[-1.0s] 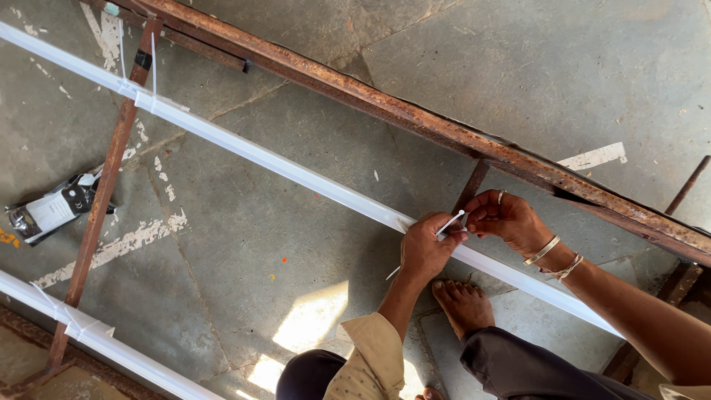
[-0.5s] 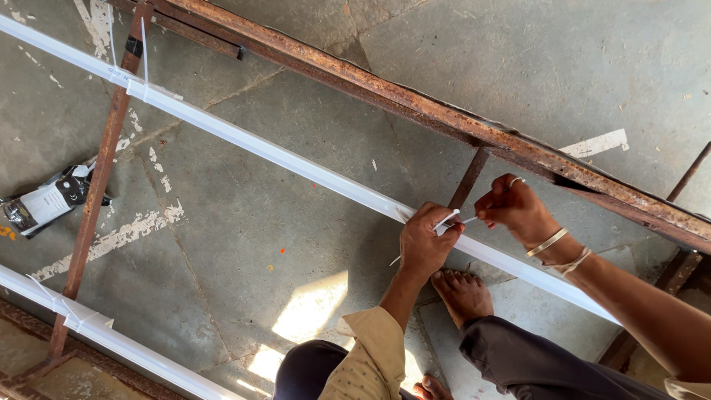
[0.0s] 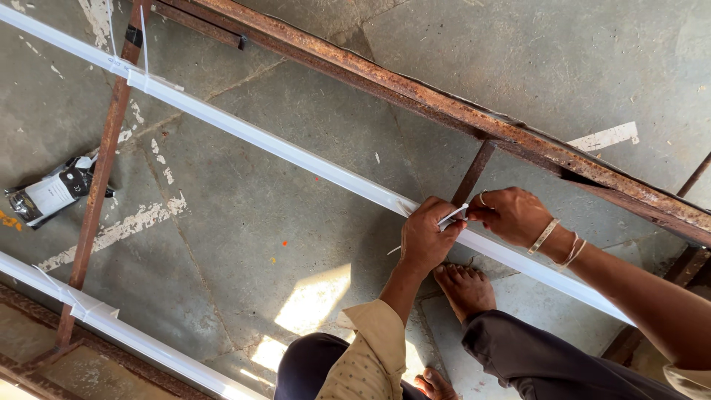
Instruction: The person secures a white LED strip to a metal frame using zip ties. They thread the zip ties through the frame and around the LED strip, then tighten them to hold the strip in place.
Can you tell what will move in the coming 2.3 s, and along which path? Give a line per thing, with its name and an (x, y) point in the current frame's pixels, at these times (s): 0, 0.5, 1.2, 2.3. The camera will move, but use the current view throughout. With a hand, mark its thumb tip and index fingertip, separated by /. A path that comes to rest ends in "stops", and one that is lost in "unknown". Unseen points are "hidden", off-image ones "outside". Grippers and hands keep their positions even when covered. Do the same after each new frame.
white zip tie: (447, 218) (440, 209) (441, 212) (327, 256)
left hand: (460, 222)/(457, 215) (450, 218)/(450, 209) (449, 220)/(451, 212) (230, 261)/(172, 223)
right hand: (476, 215)/(472, 212) (484, 202)/(484, 208) (475, 231)/(476, 239) (476, 245)/(470, 226)

